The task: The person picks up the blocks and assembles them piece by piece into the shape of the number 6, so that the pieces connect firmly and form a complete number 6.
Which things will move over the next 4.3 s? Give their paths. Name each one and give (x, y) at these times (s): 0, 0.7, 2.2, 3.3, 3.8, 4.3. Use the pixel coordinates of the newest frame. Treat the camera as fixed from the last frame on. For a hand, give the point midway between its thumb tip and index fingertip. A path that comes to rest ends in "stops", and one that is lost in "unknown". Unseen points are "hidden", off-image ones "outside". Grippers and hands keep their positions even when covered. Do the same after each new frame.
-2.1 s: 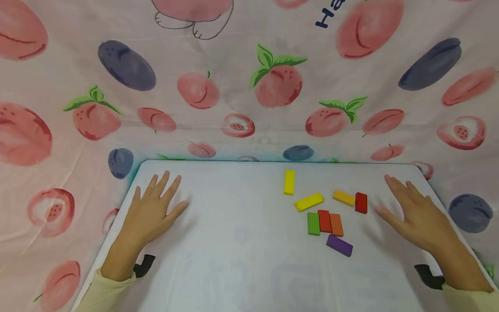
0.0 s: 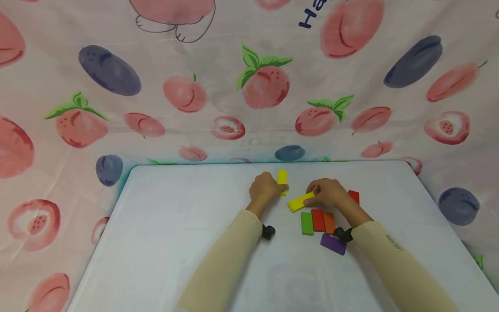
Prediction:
yellow block: (282, 182) (279, 184) (242, 204) (231, 209) stops
yellow block: (301, 202) (302, 203) (287, 185) (250, 180) (247, 180) (244, 180)
left hand: (282, 188) (277, 190) (244, 196) (234, 199) stops
right hand: (306, 198) (308, 201) (288, 178) (255, 174) (250, 175) (249, 175)

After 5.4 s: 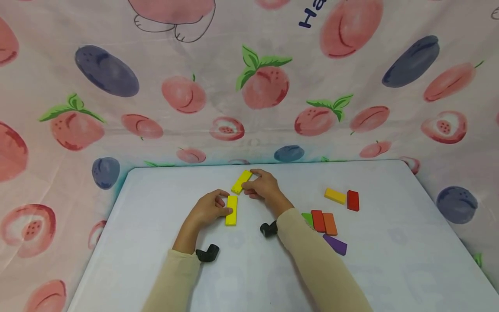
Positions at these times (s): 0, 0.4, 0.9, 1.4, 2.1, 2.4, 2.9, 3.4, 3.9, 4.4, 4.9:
right hand: (247, 177) (247, 177) (247, 177) (247, 177) (247, 176) (248, 175) (255, 174) (280, 193) (305, 214) (306, 222) (305, 222)

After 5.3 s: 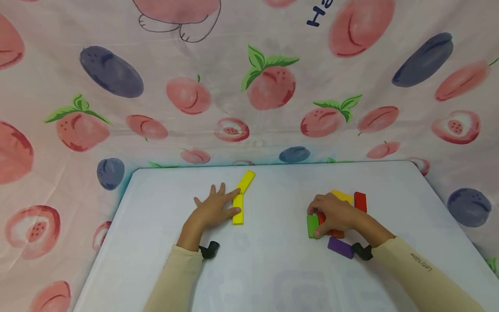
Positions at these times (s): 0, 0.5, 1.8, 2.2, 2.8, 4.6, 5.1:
green block: (313, 226) (312, 227) (291, 216) (278, 216) (264, 217) (254, 220) (254, 221)
right hand: (311, 225) (311, 225) (288, 208) (278, 210) (265, 213) (258, 216) (258, 216)

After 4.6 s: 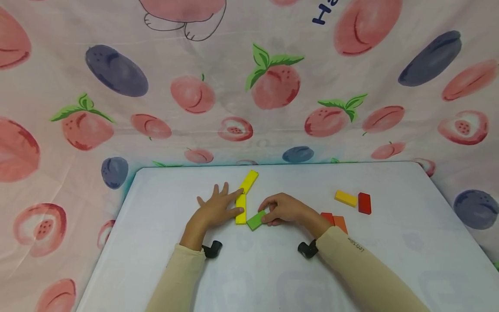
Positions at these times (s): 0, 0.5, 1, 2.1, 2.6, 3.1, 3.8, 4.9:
red block: (327, 218) (327, 218) (327, 218) (327, 218) (327, 218) (327, 224) (325, 224) (315, 220)
right hand: (261, 216) (261, 216) (261, 216) (301, 204) (320, 215) (325, 222) (324, 220) (317, 214)

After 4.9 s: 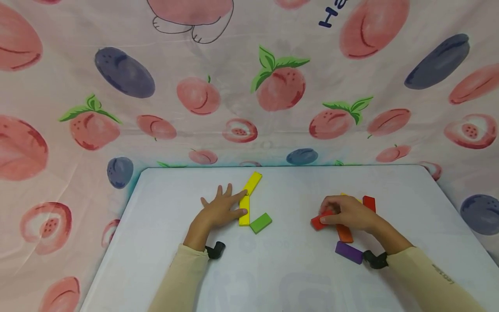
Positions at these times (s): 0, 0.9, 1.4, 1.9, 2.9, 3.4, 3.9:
red block: (320, 222) (304, 224) (298, 223) (291, 225) (285, 220) stops
right hand: (321, 217) (301, 221) (293, 217) (286, 219) (282, 215) stops

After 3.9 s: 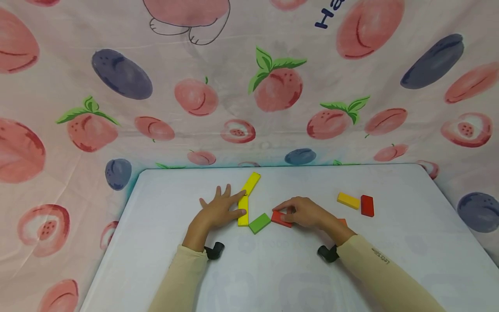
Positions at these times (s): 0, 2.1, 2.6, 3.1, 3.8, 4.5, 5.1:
right hand: (280, 215) (281, 218) (281, 218) (281, 218) (287, 211) (319, 211) (332, 218)

